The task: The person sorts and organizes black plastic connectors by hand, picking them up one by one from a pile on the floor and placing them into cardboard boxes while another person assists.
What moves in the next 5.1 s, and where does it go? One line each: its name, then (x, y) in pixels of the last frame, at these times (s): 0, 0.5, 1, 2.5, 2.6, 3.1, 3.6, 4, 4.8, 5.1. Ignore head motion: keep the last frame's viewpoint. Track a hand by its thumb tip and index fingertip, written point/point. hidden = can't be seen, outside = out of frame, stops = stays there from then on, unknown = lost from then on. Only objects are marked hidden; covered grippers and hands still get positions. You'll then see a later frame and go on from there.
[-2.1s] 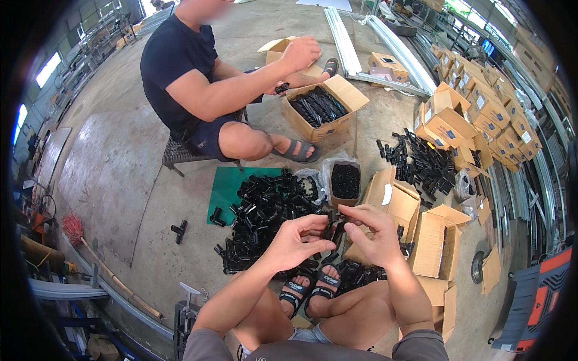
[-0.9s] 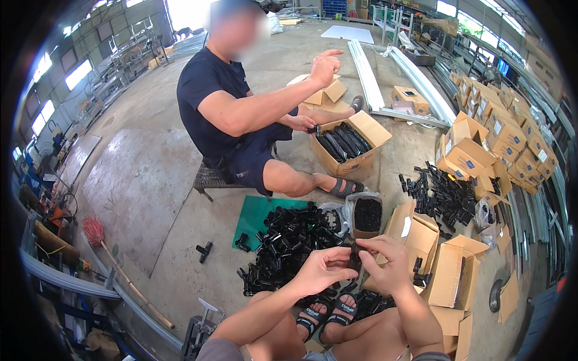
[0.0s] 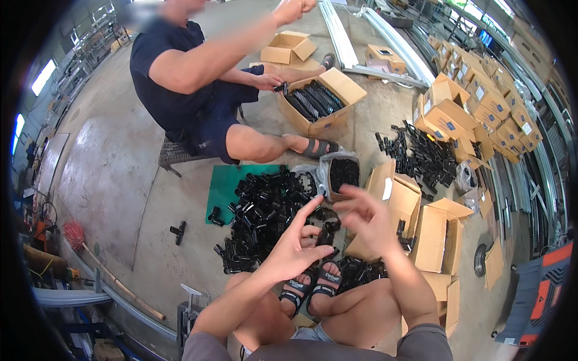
black plastic pipe connector: (327, 232) (301, 219) (282, 209) (320, 238) (321, 238) (318, 235) (318, 231) (320, 215) (304, 223) (281, 211)
left hand: (330, 252)/(321, 203) (310, 235)/(303, 203) (290, 224)/(280, 194) (318, 250)/(320, 210) (319, 249)/(319, 212) (319, 243)/(317, 211) (321, 239)/(315, 215) (318, 231)/(312, 208) (304, 241)/(304, 205) (283, 226)/(270, 209)
right hand: (351, 208)/(347, 195) (351, 173)/(350, 172) (335, 186)/(340, 182) (324, 238)/(322, 234) (324, 238)/(323, 234) (323, 234)/(326, 230) (327, 227)/(329, 216) (336, 207)/(332, 195) (335, 194)/(332, 190) (321, 194)/(321, 190)

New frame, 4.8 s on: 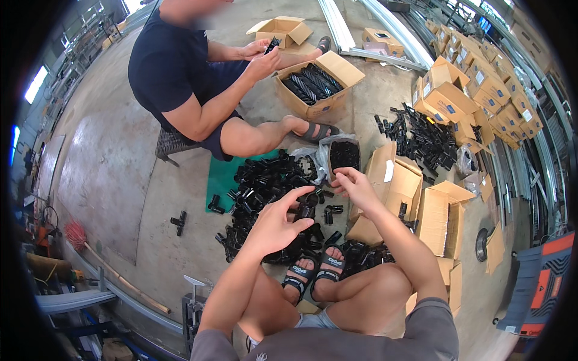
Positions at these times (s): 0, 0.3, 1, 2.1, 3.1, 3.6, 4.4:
black plastic pipe connector: (308, 205) (284, 194) (277, 191) (308, 191) (321, 196) (324, 199) (331, 200)
left hand: (308, 224)/(307, 187) (286, 209)/(272, 193) (279, 206)/(268, 190) (314, 208)/(299, 193) (323, 218)/(308, 200) (327, 221)/(312, 201) (334, 220)/(321, 202)
right hand: (338, 175)/(335, 172) (323, 176)/(324, 172) (307, 176)/(308, 176) (332, 201)/(329, 188) (335, 206)/(334, 196) (341, 208)/(342, 200) (344, 207)/(348, 203)

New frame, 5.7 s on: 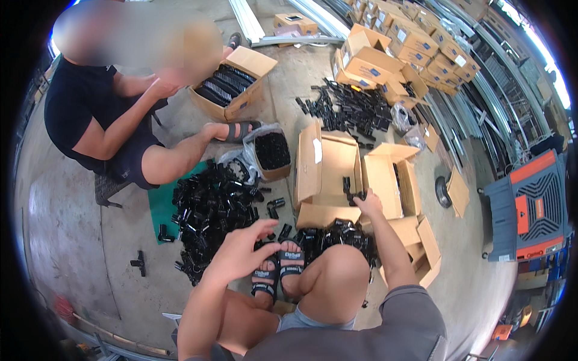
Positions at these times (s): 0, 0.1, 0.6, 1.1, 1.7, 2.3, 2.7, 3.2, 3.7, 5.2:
black plastic elbow connector: (356, 198) (356, 199) (355, 202) (332, 204) (260, 208) (262, 206) (263, 207) (267, 208) (271, 200) (277, 217)
left hand: (276, 247)/(273, 222) (276, 249)/(273, 225) (273, 251)/(272, 226) (280, 229)/(277, 191) (254, 209)/(263, 201) (258, 211)/(257, 197) (266, 221)/(269, 203) (259, 213)/(261, 199) (266, 212)/(263, 193) (271, 243)/(273, 212)
right hand: (353, 201)/(366, 192) (352, 197)/(369, 185) (360, 193)/(367, 195) (295, 210)/(301, 204) (259, 200)/(260, 188) (258, 196)/(256, 187) (263, 198)/(260, 188) (268, 196)/(262, 186) (273, 186)/(270, 176) (275, 231)/(272, 197)

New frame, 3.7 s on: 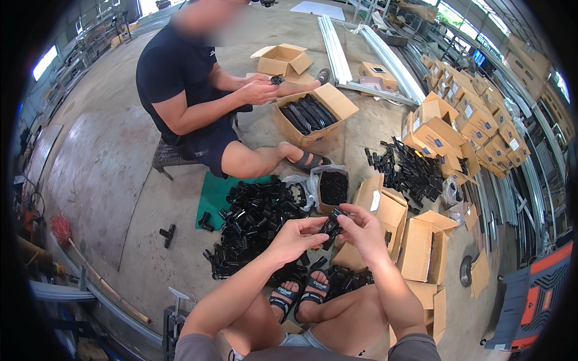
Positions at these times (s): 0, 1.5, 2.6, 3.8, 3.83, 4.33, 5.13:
black plastic elbow connector: (331, 227) (335, 241) (312, 242) (286, 218) (285, 218) (289, 221) (305, 237)
left hand: (326, 235)/(327, 219) (326, 260)/(336, 236) (316, 258)/(321, 211) (287, 232)/(289, 202) (286, 232)/(289, 202) (288, 235)/(280, 184) (303, 248)/(300, 201)
right hand: (342, 215)/(339, 207) (335, 251)/(343, 223) (374, 189)/(362, 184) (338, 195)/(339, 195) (338, 194)/(339, 194) (301, 209)/(299, 202) (307, 236)/(309, 234)

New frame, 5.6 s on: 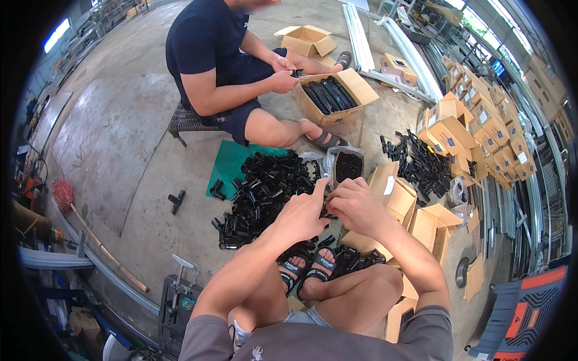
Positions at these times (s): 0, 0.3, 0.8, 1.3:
black plastic elbow connector: (326, 208) (320, 198) (298, 166) (291, 172)
left hand: (324, 220)/(324, 183) (319, 211)/(311, 192) (299, 177)/(288, 168) (292, 175)/(279, 165)
right hand: (332, 209)/(333, 207) (345, 168)/(343, 166) (328, 178)/(329, 179) (305, 178)/(305, 179)

